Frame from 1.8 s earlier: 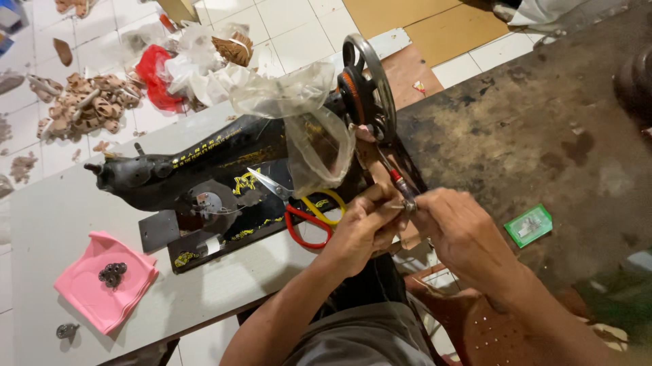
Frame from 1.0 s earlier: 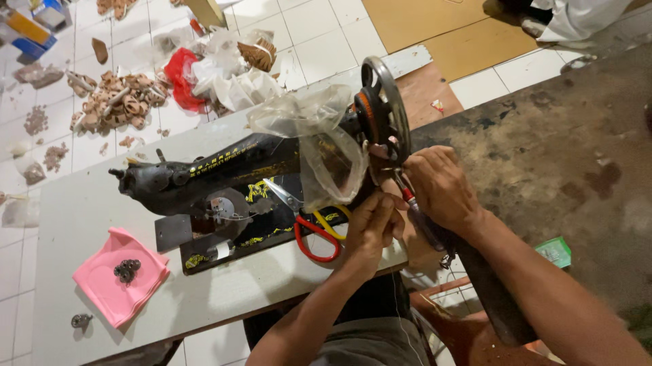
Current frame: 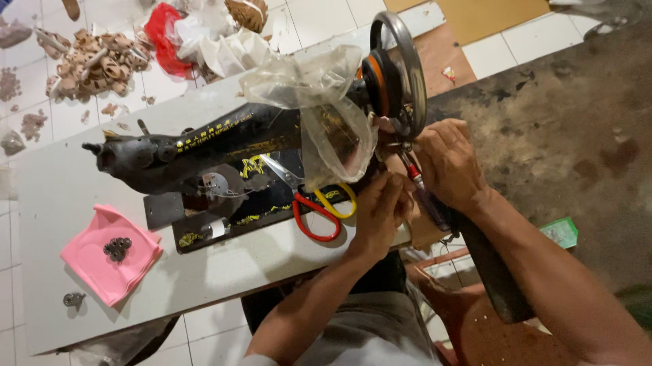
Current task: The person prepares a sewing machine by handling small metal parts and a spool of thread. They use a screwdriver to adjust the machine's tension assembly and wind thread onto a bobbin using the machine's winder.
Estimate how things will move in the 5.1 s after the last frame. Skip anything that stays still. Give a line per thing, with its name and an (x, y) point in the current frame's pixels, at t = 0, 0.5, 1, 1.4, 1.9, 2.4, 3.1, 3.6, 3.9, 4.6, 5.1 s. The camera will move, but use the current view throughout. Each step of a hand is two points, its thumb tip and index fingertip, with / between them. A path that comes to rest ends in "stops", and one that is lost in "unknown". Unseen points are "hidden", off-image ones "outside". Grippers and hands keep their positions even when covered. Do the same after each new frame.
left hand: (396, 178)/(410, 190) (402, 182)/(413, 195) (404, 183)/(415, 193) (403, 185)/(413, 197) (402, 187)/(412, 199) (396, 186)/(408, 197) (398, 186)/(410, 199) (398, 187)/(411, 198) (400, 191)/(413, 201) stops

